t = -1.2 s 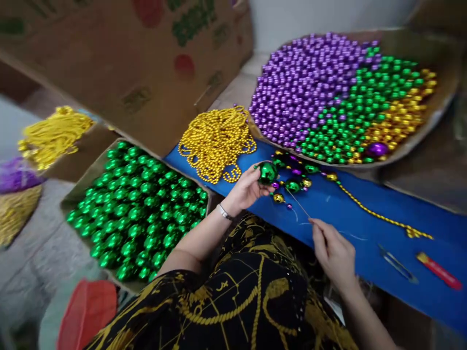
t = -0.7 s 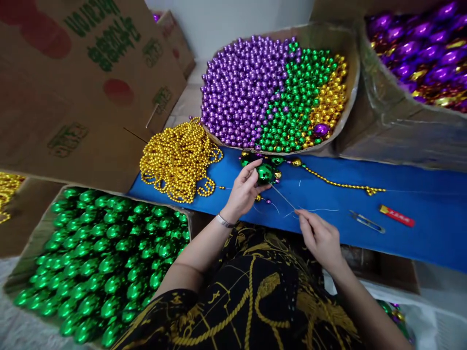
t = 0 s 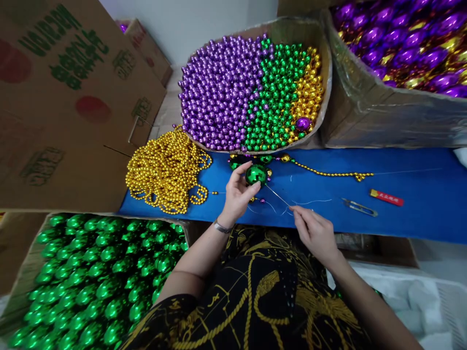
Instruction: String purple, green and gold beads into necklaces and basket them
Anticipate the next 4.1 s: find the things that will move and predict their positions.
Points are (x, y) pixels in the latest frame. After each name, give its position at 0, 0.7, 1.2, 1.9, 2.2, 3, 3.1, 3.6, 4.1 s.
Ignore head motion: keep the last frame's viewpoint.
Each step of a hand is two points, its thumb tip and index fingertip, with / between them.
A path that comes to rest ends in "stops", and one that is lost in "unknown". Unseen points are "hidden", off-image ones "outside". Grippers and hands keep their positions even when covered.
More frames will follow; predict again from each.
long beading needle: (278, 195) (277, 196) (278, 199) (286, 201) (286, 200) (311, 166) (312, 167) (315, 167) (319, 167)
large green bead: (256, 175) (246, 180) (249, 178) (266, 188) (269, 188) (326, 185) (329, 186) (338, 185) (343, 185)
left hand: (260, 183)/(250, 163) (235, 167)/(248, 163) (241, 166)/(257, 169) (267, 189)/(268, 177) (271, 190)/(269, 175) (303, 132)/(311, 125) (307, 125)/(313, 121) (299, 119)/(301, 120) (309, 123)/(315, 114)
right hand: (296, 215)/(288, 207) (297, 216)/(289, 210) (295, 217)/(288, 210) (295, 213)/(288, 208) (295, 212)/(290, 205) (322, 202)/(319, 203) (325, 203)/(322, 204) (329, 203)/(325, 202) (334, 202)/(327, 202)

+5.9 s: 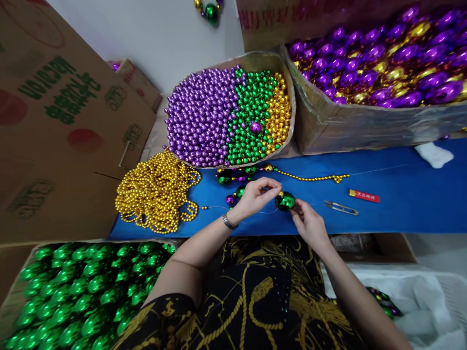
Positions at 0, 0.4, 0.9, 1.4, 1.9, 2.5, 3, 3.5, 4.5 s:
long beading needle: (281, 193) (293, 184) (322, 149) (280, 183) (274, 188) (274, 190) (276, 193) (276, 177) (286, 169)
small gold bead: (282, 187) (293, 192) (305, 198) stops
purple oval bead: (256, 127) (256, 127) (255, 142) (255, 157) (247, 173) (247, 174) (258, 186) (282, 194) (300, 190)
left hand: (281, 188)/(280, 189) (294, 175)/(293, 174) (261, 129)/(261, 120) (258, 153)/(261, 143) (248, 165)/(251, 161) (250, 169)/(252, 163) (268, 187)/(266, 174) (245, 143)/(249, 140) (274, 147)/(276, 144)
right hand: (294, 210)/(293, 202) (292, 194)/(287, 197) (313, 184)/(304, 185) (297, 207)/(293, 205) (293, 210)/(290, 209) (293, 212)/(288, 209) (289, 208)/(283, 204) (294, 205)/(290, 202) (306, 203)/(302, 200)

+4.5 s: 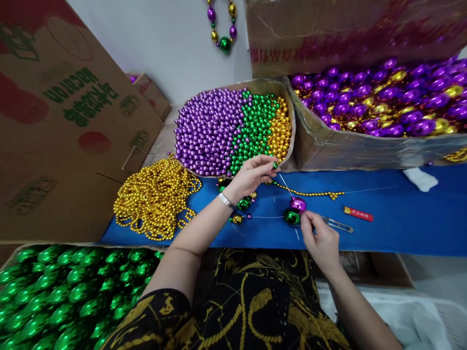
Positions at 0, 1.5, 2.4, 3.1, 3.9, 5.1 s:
long beading needle: (285, 184) (324, 180) (287, 188) (279, 179) (261, 183) hidden
purple oval bead: (298, 205) (336, 200) (302, 207) (287, 207) (281, 211) (292, 212)
small green bead: (275, 165) (325, 191) (293, 196) (285, 197) (275, 201) hidden
gold oval bead: hidden hidden (279, 172) (280, 186) (267, 192) (289, 199)
left hand: (275, 163)/(277, 161) (358, 123)/(362, 111) (283, 176)/(281, 168) (279, 193)/(278, 172) (251, 174)/(254, 172) (287, 190)/(286, 187)
right hand: (303, 218)/(299, 215) (333, 213)/(327, 210) (307, 219)/(302, 215) (292, 214)/(294, 204) (288, 219)/(288, 207) (295, 216)/(297, 207)

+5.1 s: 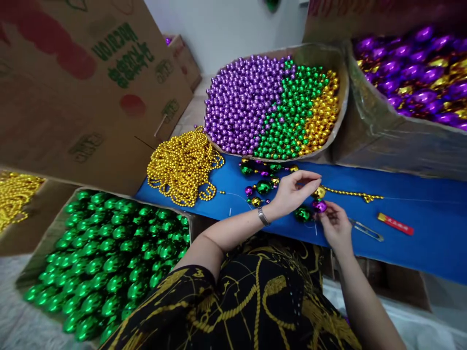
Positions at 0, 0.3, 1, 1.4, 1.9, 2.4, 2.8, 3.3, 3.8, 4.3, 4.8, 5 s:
long beading needle: hidden hidden hidden (336, 165) (371, 177) (422, 169) outside (409, 164) (278, 191) (280, 200) stops
purple oval bead: (320, 206) (299, 204) (305, 205) (288, 200) stops
gold oval bead: (319, 193) (299, 192) (305, 197) (307, 204) stops
large green bead: hidden hidden hidden hidden hidden hidden hidden hidden (226, 176) (258, 176) (262, 176) (263, 176)
left hand: (322, 182)/(321, 178) (304, 183)/(303, 181) (312, 190)/(309, 190) (343, 162)/(333, 165) (317, 219)/(319, 194) (273, 201)/(281, 188) (164, 200)/(157, 192) (154, 243)/(137, 248) (216, 170)/(222, 164) (247, 165)/(259, 164) (251, 164)/(266, 168) (254, 166)/(267, 168)
right hand: (319, 211)/(323, 202) (300, 210)/(301, 198) (308, 214)/(306, 197) (334, 193)/(327, 177) (367, 182)/(349, 180) outside (408, 202)/(402, 189) (373, 202)/(364, 190) (296, 223)/(286, 211) (298, 225)/(288, 213) stops

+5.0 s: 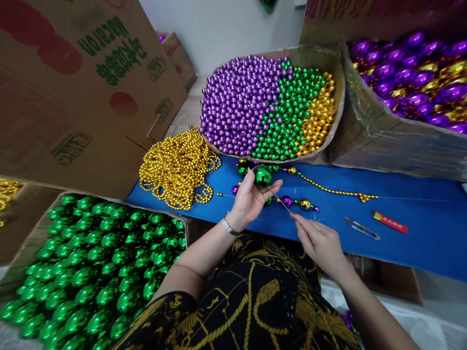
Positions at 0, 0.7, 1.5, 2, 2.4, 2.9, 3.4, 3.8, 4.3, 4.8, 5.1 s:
long beading needle: (279, 201) (294, 205) (332, 176) (334, 177) (315, 178) (313, 179) (331, 192) (346, 203) (357, 184) (346, 178) (320, 186)
large green bead: (262, 177) (283, 189) (333, 195) (336, 197) (323, 198) (322, 199) (329, 204) (320, 215) stops
small gold bead: hidden hidden hidden (327, 144) (312, 162) (314, 163) (332, 190) hidden hidden hidden hidden
purple oval bead: hidden hidden hidden hidden hidden hidden hidden hidden hidden (403, 116) (308, 165)
left hand: (253, 167)/(265, 169) (280, 190)/(279, 176) (322, 137)/(325, 135) (327, 142)/(329, 138) (315, 162)/(314, 154) (317, 166)/(314, 157) (335, 193)/(334, 189) (348, 201)/(350, 202) (451, 107)/(466, 96) (421, 122)/(426, 109) (311, 160)/(311, 155)
right hand: (298, 226)/(289, 214) (300, 217)/(293, 207) (335, 212)/(329, 214) (342, 216)/(336, 215) (334, 216)/(327, 215) (332, 218)/(327, 217) (334, 219)/(329, 218) (341, 216)/(339, 203) (356, 201)/(341, 195) (357, 208)/(346, 200) (339, 213)/(330, 205)

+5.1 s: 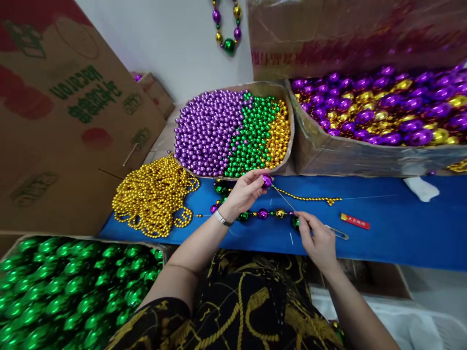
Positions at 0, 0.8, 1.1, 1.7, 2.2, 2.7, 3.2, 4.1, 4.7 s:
long beading needle: (283, 197) (279, 205) (280, 210) (279, 196) (276, 194) (275, 193) (275, 194) (296, 204) hidden
purple oval bead: (266, 181) (265, 191) (269, 200) (289, 209) (288, 209) (288, 209) (288, 211) (307, 214) hidden
left hand: (265, 177)/(269, 172) (269, 195)/(270, 185) (275, 206)/(271, 193) (251, 177)/(252, 174) (251, 169)/(254, 167) (260, 181)/(263, 175) (260, 181)/(262, 177) (295, 196)/(291, 190) (309, 211)/(311, 209)
right hand: (301, 220)/(294, 214) (292, 222)/(286, 215) (289, 221)/(283, 215) (294, 221)/(291, 217) (294, 221)/(290, 216) (294, 222)/(290, 216) (295, 223)/(290, 217) (315, 224)/(311, 219) (298, 220)/(295, 218)

